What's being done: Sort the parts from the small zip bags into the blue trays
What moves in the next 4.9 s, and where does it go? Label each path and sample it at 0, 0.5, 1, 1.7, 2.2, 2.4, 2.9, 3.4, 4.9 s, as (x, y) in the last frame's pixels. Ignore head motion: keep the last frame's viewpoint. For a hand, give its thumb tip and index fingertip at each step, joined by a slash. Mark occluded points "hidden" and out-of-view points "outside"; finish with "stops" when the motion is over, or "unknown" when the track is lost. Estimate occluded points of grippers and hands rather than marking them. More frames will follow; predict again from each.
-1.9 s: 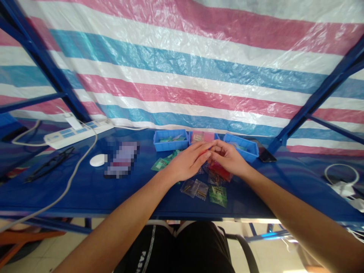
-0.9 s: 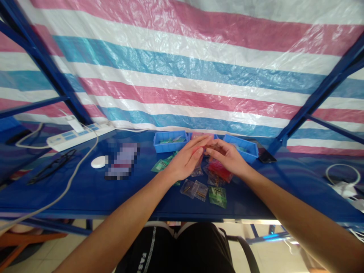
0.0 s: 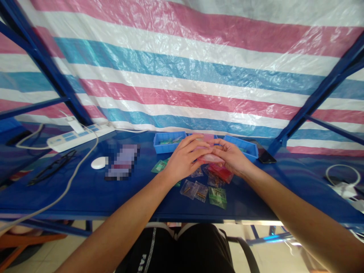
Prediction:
pink zip bag of small parts: (209, 155) (205, 148) (207, 150) (210, 147) (207, 146) (205, 145) (205, 145) (204, 148) (206, 144)
left hand: (207, 160)/(214, 154) (205, 153)/(209, 145) (211, 163)/(204, 130) (202, 153)/(208, 147) (202, 153)/(205, 143) (209, 159)/(201, 128) (197, 150)/(206, 144) (204, 151)/(204, 139) (209, 158)/(209, 135)
right hand: (211, 149)/(209, 143) (220, 143)/(209, 149) (212, 146)/(210, 147) (220, 137)/(212, 155) (213, 150)/(211, 157) (213, 145)/(215, 155) (214, 143)/(213, 149) (212, 149)/(208, 149) (215, 142)/(220, 152)

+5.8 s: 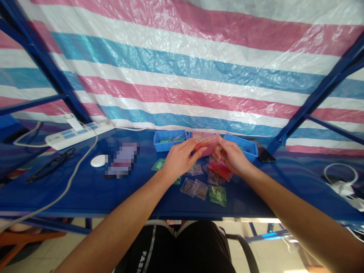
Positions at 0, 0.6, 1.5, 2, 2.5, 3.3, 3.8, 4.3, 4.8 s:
pink zip bag of small parts: (208, 144) (207, 145) (205, 149) (206, 149) (211, 153) (208, 145) (207, 147) (205, 150) (204, 155)
left hand: (204, 151)/(203, 145) (205, 151)/(203, 140) (205, 154)/(202, 153) (206, 152)/(205, 138) (207, 155)/(215, 149) (202, 149)/(205, 142) (212, 160)/(210, 133) (214, 166)/(213, 137) (212, 164)/(212, 149)
right hand: (219, 137)/(219, 156) (218, 138)/(218, 154) (210, 147)/(207, 155) (210, 146)/(212, 156) (213, 144)/(219, 155) (216, 147)/(215, 158) (211, 145)/(217, 157) (209, 149)/(210, 158) (208, 152)/(207, 157)

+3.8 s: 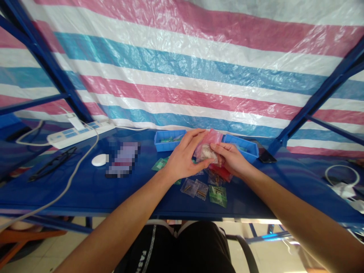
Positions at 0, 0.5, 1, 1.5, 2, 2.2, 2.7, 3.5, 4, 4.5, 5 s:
pink zip bag of small parts: (208, 147) (206, 150) (205, 155) (207, 158) (207, 152) (208, 148) (209, 143) (215, 131) (204, 138) stops
left hand: (212, 160)/(211, 133) (214, 167)/(214, 137) (213, 164)/(213, 149) (209, 157)/(212, 151) (204, 150)/(208, 133) (212, 158)/(209, 131) (204, 151)/(210, 144) (205, 151)/(208, 144) (210, 168)/(213, 158) (199, 160)/(209, 158) (204, 162)/(207, 160)
right hand: (212, 145)/(217, 157) (210, 149)/(211, 158) (209, 153)/(208, 157) (209, 153)/(208, 161) (208, 151)/(210, 160) (211, 147)/(214, 154) (217, 138)/(218, 153) (224, 135)/(221, 132) (210, 148)/(205, 141) (215, 144)/(212, 138) (210, 149)/(208, 150)

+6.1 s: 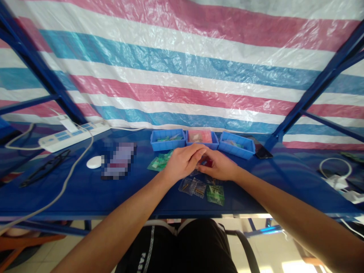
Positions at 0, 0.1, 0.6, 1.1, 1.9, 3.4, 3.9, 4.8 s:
left hand: (203, 152)/(208, 149) (205, 155)/(210, 152) (212, 163)/(213, 166) (208, 154)/(212, 145) (203, 149)/(206, 140) (202, 149)/(205, 145) (202, 150)/(205, 149) (204, 152)/(213, 145)
right hand: (196, 168)/(191, 155) (196, 169)/(190, 152) (194, 172)/(187, 150) (199, 158)/(196, 150) (201, 151)/(201, 146) (201, 153)/(201, 151) (199, 156)/(202, 156) (206, 145)/(201, 143)

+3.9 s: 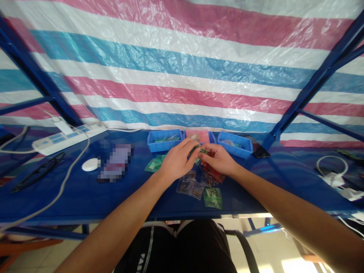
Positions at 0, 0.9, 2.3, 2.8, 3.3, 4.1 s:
left hand: (199, 151)/(202, 149) (201, 153)/(210, 145) (206, 159)/(208, 142) (205, 157)/(208, 143) (205, 157)/(208, 144) (206, 160)/(208, 146)
right hand: (196, 157)/(199, 156) (203, 145)/(199, 144) (205, 144)/(202, 145) (206, 144)/(202, 142) (205, 144)/(202, 142) (203, 147)/(201, 146)

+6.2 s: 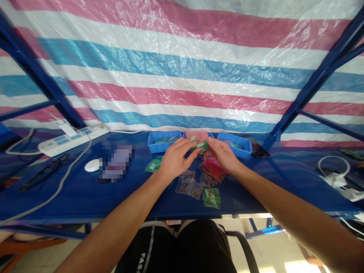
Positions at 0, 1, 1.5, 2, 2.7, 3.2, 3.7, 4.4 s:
green zip bag of small parts: (200, 146) (201, 154) (204, 154) (199, 147) (201, 149) stops
left hand: (200, 152)/(200, 150) (203, 160)/(196, 160) (208, 167)/(208, 146) (199, 152)/(201, 143) (205, 161)/(208, 144) (200, 155)/(204, 149) (202, 155)/(201, 151) (201, 156)/(199, 153)
right hand: (207, 141)/(199, 148) (202, 150)/(200, 150) (203, 145)/(201, 144) (206, 140)/(201, 148) (205, 143)/(203, 144) (205, 141)/(201, 144) (206, 140)/(205, 153) (207, 139)/(206, 153)

